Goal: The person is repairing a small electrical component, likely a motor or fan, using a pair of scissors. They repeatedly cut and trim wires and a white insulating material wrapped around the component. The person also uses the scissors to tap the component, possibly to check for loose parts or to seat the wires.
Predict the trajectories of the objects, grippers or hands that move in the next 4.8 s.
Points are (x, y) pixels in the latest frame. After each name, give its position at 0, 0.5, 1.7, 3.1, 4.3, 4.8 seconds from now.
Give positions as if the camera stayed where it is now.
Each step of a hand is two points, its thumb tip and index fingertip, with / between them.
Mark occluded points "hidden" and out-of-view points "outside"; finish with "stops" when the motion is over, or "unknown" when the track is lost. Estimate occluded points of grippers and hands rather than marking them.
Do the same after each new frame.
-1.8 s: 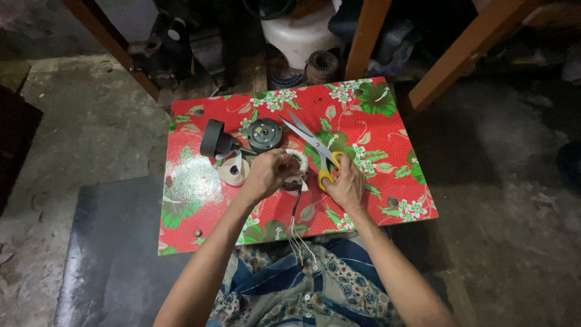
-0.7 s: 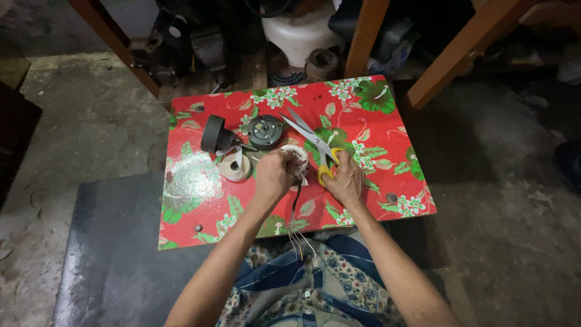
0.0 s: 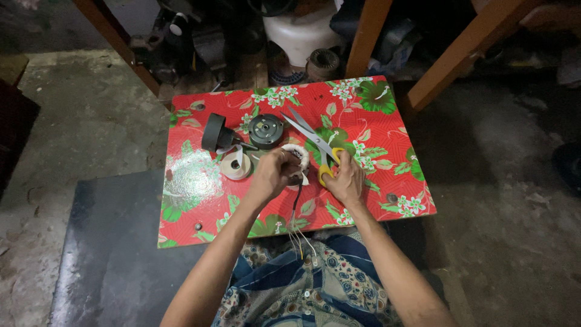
yellow-handled scissors: (323, 146) (322, 146) (323, 145) (368, 172) (337, 173) (334, 174)
white-wrapped motor stator with wires: (296, 163) (296, 163) (294, 163) (295, 166) (291, 174) (292, 175)
left hand: (296, 169)/(295, 165) (300, 162)/(289, 164) (294, 171)/(293, 166) (299, 158)/(292, 158) (307, 160)/(298, 156) (304, 160)/(298, 156)
right hand: (324, 171)/(337, 155) (323, 172)/(337, 155) (323, 171)/(337, 154) (409, 201)/(405, 172) (356, 199)/(360, 176) (352, 199)/(357, 177)

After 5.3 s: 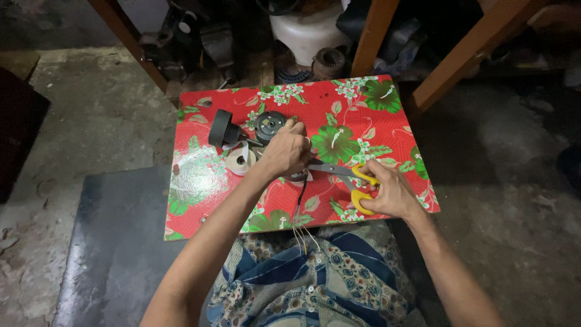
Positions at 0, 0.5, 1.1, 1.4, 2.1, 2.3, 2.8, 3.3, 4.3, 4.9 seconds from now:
right hand: (358, 197)/(364, 176) (353, 198)/(358, 174) (356, 199)/(362, 181) (351, 202)/(359, 177) (352, 203)/(361, 185) (350, 205)/(360, 182) (351, 205)/(359, 187) (349, 207)/(358, 183) stops

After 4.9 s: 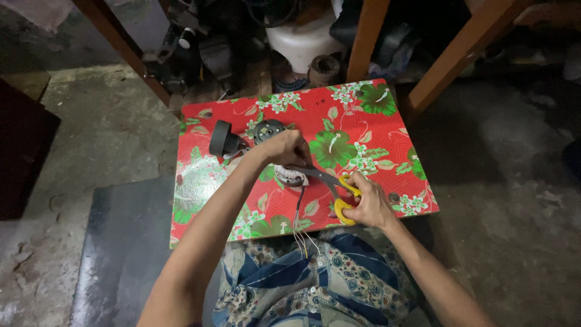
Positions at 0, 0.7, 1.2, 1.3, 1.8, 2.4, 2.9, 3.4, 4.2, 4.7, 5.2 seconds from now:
left hand: (299, 165)/(309, 161) (303, 166)/(306, 160) (308, 163)/(303, 159) (309, 163)/(303, 159) (307, 160)/(300, 159) (309, 160)/(299, 160) stops

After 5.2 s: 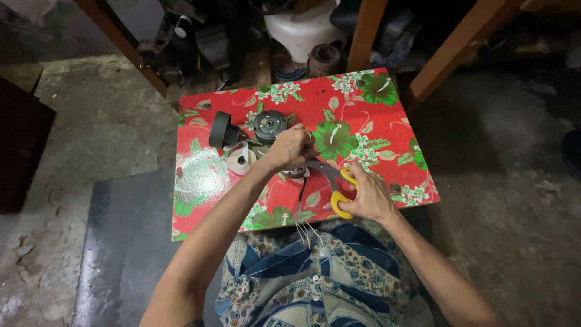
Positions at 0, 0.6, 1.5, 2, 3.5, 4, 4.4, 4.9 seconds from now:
right hand: (338, 203)/(352, 177) (338, 204)/(353, 180) (353, 199)/(359, 173) (357, 199)/(358, 174) (357, 204)/(360, 179) (350, 201)/(355, 172) stops

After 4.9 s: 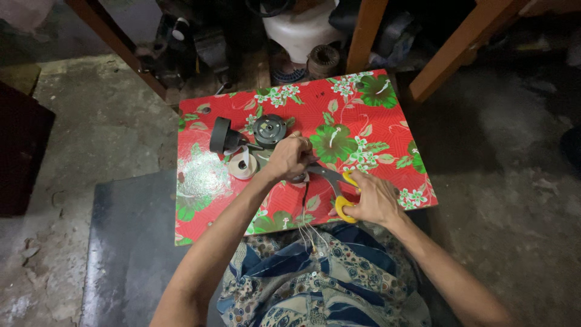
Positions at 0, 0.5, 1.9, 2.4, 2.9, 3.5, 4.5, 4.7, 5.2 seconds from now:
yellow-handled scissors: (330, 176) (330, 176) (346, 149) (333, 147) stops
white-wrapped motor stator with wires: (297, 176) (295, 176) (297, 159) (290, 156) stops
left hand: (314, 160)/(303, 157) (313, 160)/(302, 156) (279, 160)/(271, 155) (280, 160)/(278, 155) (277, 146)/(279, 146) (292, 171)/(285, 163) (290, 167)/(287, 163) (288, 162)/(285, 165) (284, 162)/(280, 166)
right hand: (346, 206)/(353, 181) (346, 205)/(350, 179) (349, 175)/(367, 159) (308, 140)/(301, 139) (311, 154)/(312, 150) (304, 161)/(310, 140) (299, 158)/(299, 157) (297, 155)/(299, 156) (298, 152)/(304, 155)

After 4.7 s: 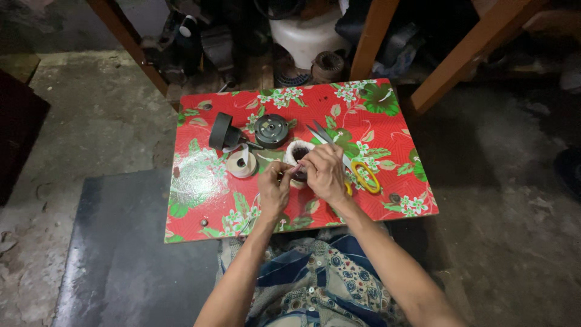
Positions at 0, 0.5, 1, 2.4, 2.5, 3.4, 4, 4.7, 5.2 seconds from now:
yellow-handled scissors: (343, 157) (343, 157) (343, 157) (337, 161) (341, 163) (325, 179) (348, 150) (348, 142) (348, 140)
right hand: (303, 161)/(305, 162) (305, 158)/(310, 161) (303, 158)/(309, 161) (339, 190)/(354, 171) (342, 188)/(356, 173) (351, 214)/(346, 190) (357, 172)/(353, 161) (353, 161)/(352, 155) (354, 162)/(353, 153)

